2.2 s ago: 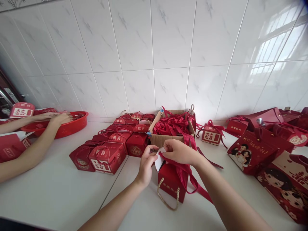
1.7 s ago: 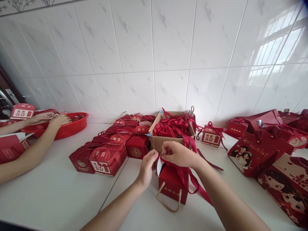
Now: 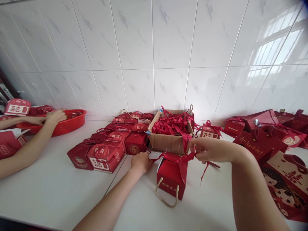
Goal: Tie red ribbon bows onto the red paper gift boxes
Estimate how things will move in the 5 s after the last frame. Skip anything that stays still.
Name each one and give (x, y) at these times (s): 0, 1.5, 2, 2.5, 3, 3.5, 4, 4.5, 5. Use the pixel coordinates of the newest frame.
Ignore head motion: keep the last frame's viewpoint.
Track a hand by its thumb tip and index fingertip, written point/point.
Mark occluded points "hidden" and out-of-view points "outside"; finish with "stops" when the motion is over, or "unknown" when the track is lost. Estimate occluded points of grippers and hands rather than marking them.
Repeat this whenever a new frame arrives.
red gift box with gold rope handle: (172, 175) (178, 172) (178, 174) (178, 175) (179, 173) (179, 174) (179, 173) (179, 171) (176, 171)
red satin ribbon: (176, 159) (179, 158) (182, 159) (181, 160) (182, 160) (181, 159) (176, 157) stops
left hand: (152, 157)/(148, 159) (148, 165)/(146, 165) (168, 156)/(163, 163) (170, 161)/(158, 168) (170, 161)/(161, 166) (171, 162)/(163, 166) (171, 147)/(150, 142) (160, 146)/(144, 144) (166, 137)/(162, 141)
right hand: (201, 158)/(197, 156) (202, 160)/(201, 158) (190, 163)/(191, 162) (194, 162)/(194, 158) (185, 160)/(189, 160) (188, 160)/(193, 160) (190, 162)/(198, 161) (184, 156)/(196, 157) (191, 154)/(182, 147)

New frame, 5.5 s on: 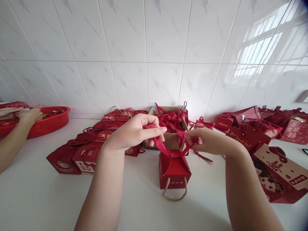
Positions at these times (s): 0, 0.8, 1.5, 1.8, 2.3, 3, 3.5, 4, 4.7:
red satin ribbon: (173, 154) (175, 154) (176, 154) (176, 154) (177, 153) (179, 156) stops
left hand: (166, 130)/(156, 138) (169, 123)/(159, 135) (168, 122)/(158, 132) (168, 122)/(160, 132) (169, 127)/(168, 126) (168, 123)/(168, 125) (178, 125)/(167, 119) (174, 115)/(171, 120) (176, 131)/(172, 121)
right hand: (196, 146)/(195, 147) (204, 126)/(197, 130) (214, 118)/(212, 125) (208, 122)/(208, 121) (203, 116)/(209, 100) (196, 120)/(203, 109) (195, 121)/(199, 108) (198, 119)/(204, 108) (198, 118)/(208, 114)

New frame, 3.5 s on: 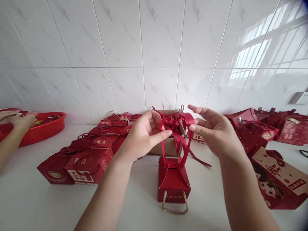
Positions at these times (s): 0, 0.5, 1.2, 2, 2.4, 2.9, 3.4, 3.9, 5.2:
red gift box with gold rope handle: (173, 180) (173, 180) (175, 180) (176, 181) (175, 182) (173, 183) (176, 183) (167, 186) (169, 185)
left hand: (173, 131)/(161, 126) (169, 121)/(166, 126) (171, 137)/(166, 128) (172, 135)/(161, 130) (178, 132)/(164, 135) (173, 124)/(172, 125) (167, 120)/(163, 118) (151, 112)/(148, 110) (152, 113)/(150, 108)
right hand: (190, 127)/(194, 114) (193, 124)/(199, 113) (193, 123)/(202, 120) (200, 117)/(208, 106) (201, 116)/(213, 116) (203, 115)/(215, 118) (195, 120)/(205, 120) (202, 113)/(212, 114) (201, 116)/(211, 119)

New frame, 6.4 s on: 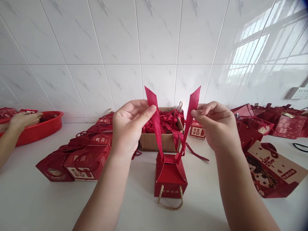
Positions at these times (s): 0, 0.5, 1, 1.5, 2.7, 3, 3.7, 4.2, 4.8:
red gift box with gold rope handle: (170, 176) (171, 176) (168, 175) (167, 174) (167, 175) (166, 175) (166, 175) (169, 181) (167, 183)
red satin ribbon: (170, 158) (171, 159) (168, 157) (168, 156) (171, 139) (170, 142) (167, 142) (169, 131) (168, 165)
left hand: (156, 108)/(151, 104) (156, 108)/(150, 106) (153, 107)/(142, 111) (154, 106)/(141, 108) (175, 119)/(171, 118) (178, 130)/(175, 121) unknown
right hand: (194, 113)/(204, 117) (190, 115)/(200, 118) (196, 109)/(206, 114) (193, 111)/(202, 110) (179, 120)/(175, 117) (177, 121)/(175, 120) (178, 134)/(170, 136) (188, 128)/(185, 129) (222, 168)/(221, 172)

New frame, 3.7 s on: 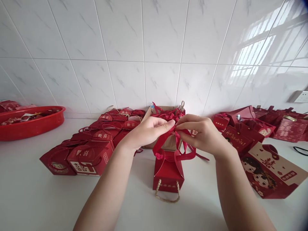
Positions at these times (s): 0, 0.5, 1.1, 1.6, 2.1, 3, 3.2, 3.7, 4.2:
red gift box with gold rope handle: (168, 172) (171, 177) (169, 180) (167, 179) (166, 177) (167, 178) (166, 176) (169, 177) (171, 178)
red satin ribbon: (170, 140) (172, 129) (170, 162) (169, 161) (168, 162) (168, 164) (167, 163) (169, 165) (172, 167)
right hand: (181, 133)/(173, 134) (191, 127)/(188, 127) (223, 168)/(221, 171) (182, 159)/(183, 165) (184, 176)/(188, 181) (187, 164)/(197, 171) (189, 165)/(197, 171) (190, 172)/(193, 177) (191, 175)/(191, 180)

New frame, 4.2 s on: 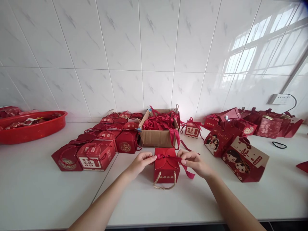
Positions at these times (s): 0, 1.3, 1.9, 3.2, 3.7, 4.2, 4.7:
red gift box with gold rope handle: (166, 166) (169, 171) stops
left hand: (157, 156)/(150, 164) (172, 146)/(171, 147) (163, 157)/(158, 164) (169, 149)/(168, 150) (168, 156)/(168, 151) (171, 157)/(171, 157) (169, 157)/(170, 157)
right hand: (181, 162)/(182, 166) (171, 152)/(170, 153) (171, 154)/(169, 159) (169, 154)/(170, 163) (171, 154)/(171, 161) (171, 154)/(179, 152) (170, 158)/(168, 156)

